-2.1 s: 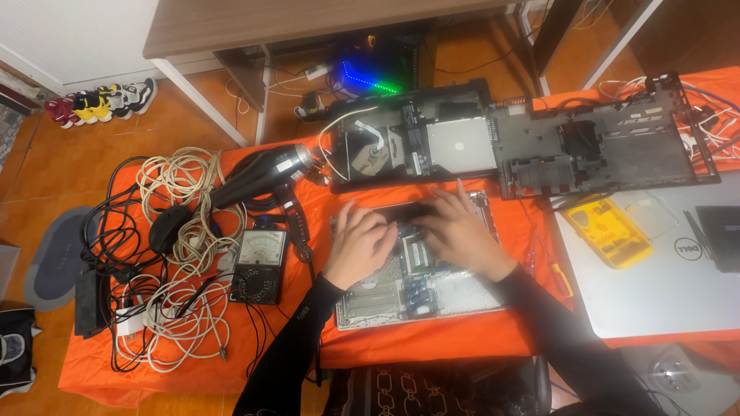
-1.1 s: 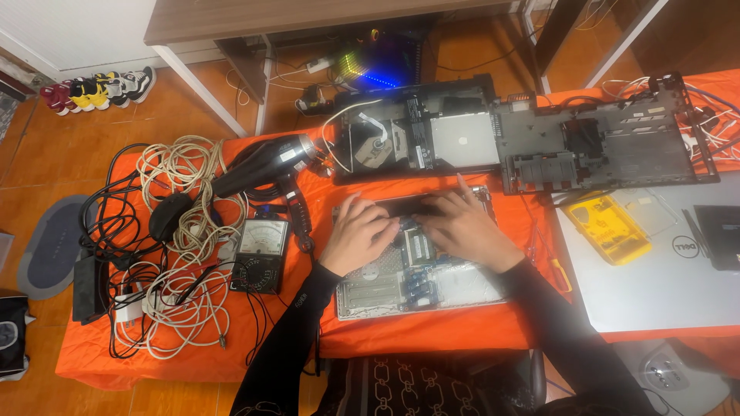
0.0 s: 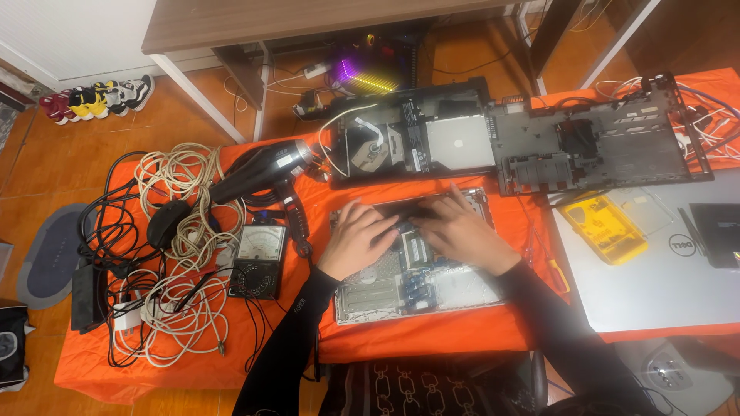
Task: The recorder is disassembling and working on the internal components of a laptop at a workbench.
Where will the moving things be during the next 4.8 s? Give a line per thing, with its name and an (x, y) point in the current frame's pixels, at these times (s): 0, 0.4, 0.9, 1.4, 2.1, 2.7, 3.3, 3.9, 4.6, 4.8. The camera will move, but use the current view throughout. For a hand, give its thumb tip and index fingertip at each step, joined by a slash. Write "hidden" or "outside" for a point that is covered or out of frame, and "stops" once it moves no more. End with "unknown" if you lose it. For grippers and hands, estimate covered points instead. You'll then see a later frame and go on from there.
black laptop bottom cover: (592, 141) (592, 141) (592, 141) (592, 141) (592, 141) (592, 141) (586, 174) (592, 170) (628, 182) (630, 206)
left hand: (394, 236)/(395, 220) (397, 238)/(396, 221) (397, 241)/(396, 221) (401, 244)/(397, 220) (361, 223)/(365, 215) (354, 208)/(358, 202) (351, 202)/(344, 221) (355, 203)/(348, 222) (351, 209)/(345, 226) (356, 217)/(350, 203)
right hand: (424, 234)/(413, 221) (425, 234)/(414, 220) (425, 234)/(413, 220) (425, 234)/(416, 223) (492, 204)/(470, 191) (534, 189)/(515, 174) (683, 194)/(676, 192) (656, 163)/(650, 170) outside/(714, 223) (704, 263)/(707, 245)

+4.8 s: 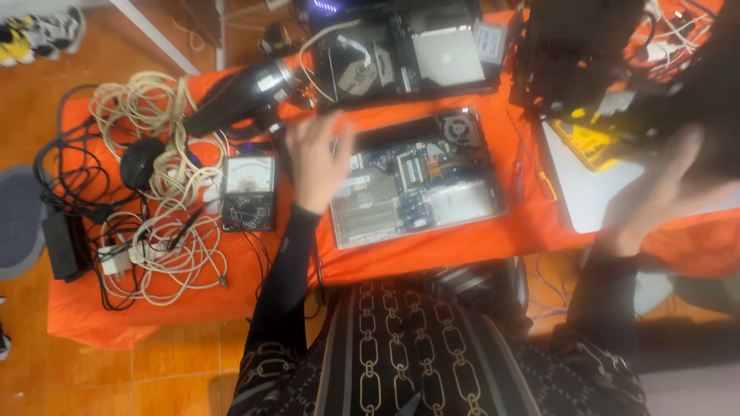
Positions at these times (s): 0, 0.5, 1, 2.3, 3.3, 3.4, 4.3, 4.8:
black laptop bottom cover: (630, 75) (451, 158) (420, 149) (424, 158) (427, 155) (425, 154) stops
left hand: (345, 126)/(336, 114) (487, 277)/(481, 225) (356, 223)/(359, 195) (369, 194)/(339, 170) (365, 188)/(331, 170) (367, 190)/(329, 171) stops
right hand: (693, 126)/(694, 114) (503, 185)/(513, 171) (520, 191)/(553, 163) (498, 158)/(508, 131) (487, 158)/(502, 134) (486, 157)/(501, 133) stops

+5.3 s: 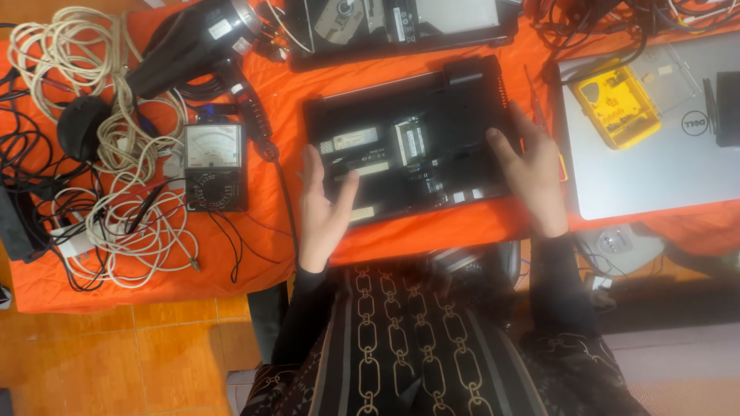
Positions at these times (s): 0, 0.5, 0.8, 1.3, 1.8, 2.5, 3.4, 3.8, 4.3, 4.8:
black laptop bottom cover: (410, 141) (411, 138) (415, 139) (416, 135) (418, 147) (415, 138) (435, 122) (437, 123) (409, 125) (418, 125)
left hand: (356, 176)/(311, 146) (358, 175)/(313, 144) (362, 179)/(317, 147) (363, 175)/(314, 146) (377, 161)/(329, 126) (397, 148)/(351, 114) (407, 147)/(379, 119) (408, 140)/(372, 107) (393, 143)/(360, 102) (393, 147)/(363, 104)
right hand: (492, 133)/(515, 101) (491, 134)/(514, 104) (498, 131)/(517, 101) (467, 93)/(466, 61) (473, 104)/(470, 71) (482, 106)/(478, 74) (506, 108)/(495, 91) (501, 109)/(501, 73) (491, 118)/(482, 90) (504, 107)/(492, 87)

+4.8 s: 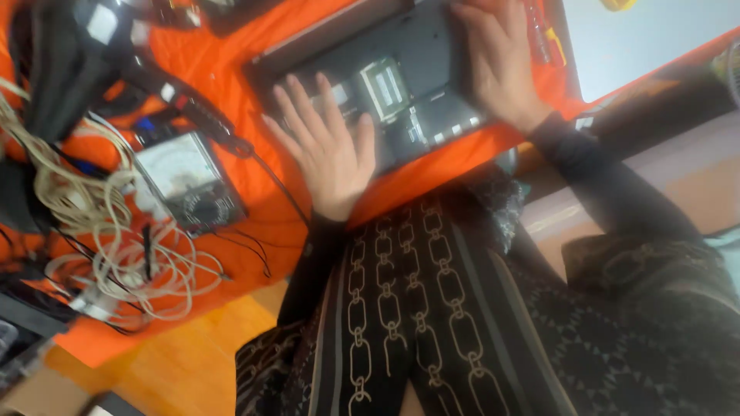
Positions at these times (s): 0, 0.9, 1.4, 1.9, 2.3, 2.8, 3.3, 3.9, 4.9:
black laptop bottom cover: (384, 88) (358, 99) (353, 101) (352, 90) (349, 108) (351, 104) (350, 102) (356, 103) (372, 86)
left hand: (364, 121)/(315, 82) (393, 113)/(344, 72) unknown
right hand: (479, 36)/(462, 14) (418, 75)/(435, 11) outside unknown

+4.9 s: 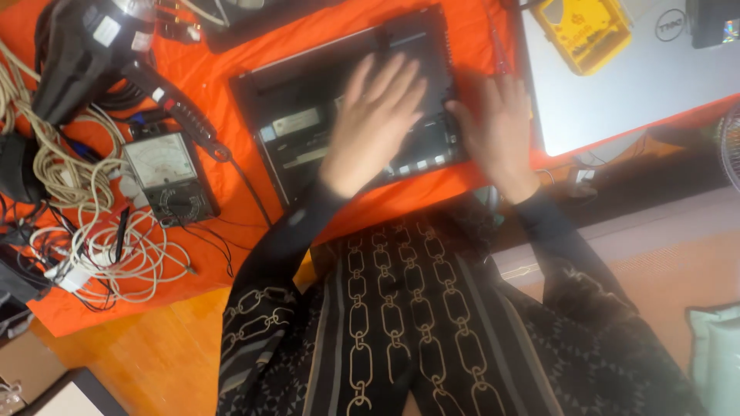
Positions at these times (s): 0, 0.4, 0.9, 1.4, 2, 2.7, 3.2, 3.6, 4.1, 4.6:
black laptop bottom cover: (353, 110) (355, 113) (356, 125) (348, 130) (350, 134) (365, 137) (372, 148) (371, 146) (371, 154) (370, 152)
left hand: (414, 118)/(414, 84) (444, 104)/(447, 69) (256, 103)/(254, 85) (254, 172)/(247, 171) (266, 97)/(237, 75) (289, 108)/(279, 101) (306, 118)/(302, 109) (306, 122)/(302, 114) (283, 98)/(278, 98) (274, 121)/(275, 112)
right hand: (454, 106)/(475, 81) (454, 110)/(467, 87) (444, 66)/(445, 25) (437, 69)/(444, 34) (427, 31)/(415, 28) (414, 35)/(408, 26) (388, 60)/(379, 48) (394, 59)/(384, 50) (397, 60)/(388, 50) (390, 53)/(379, 44)

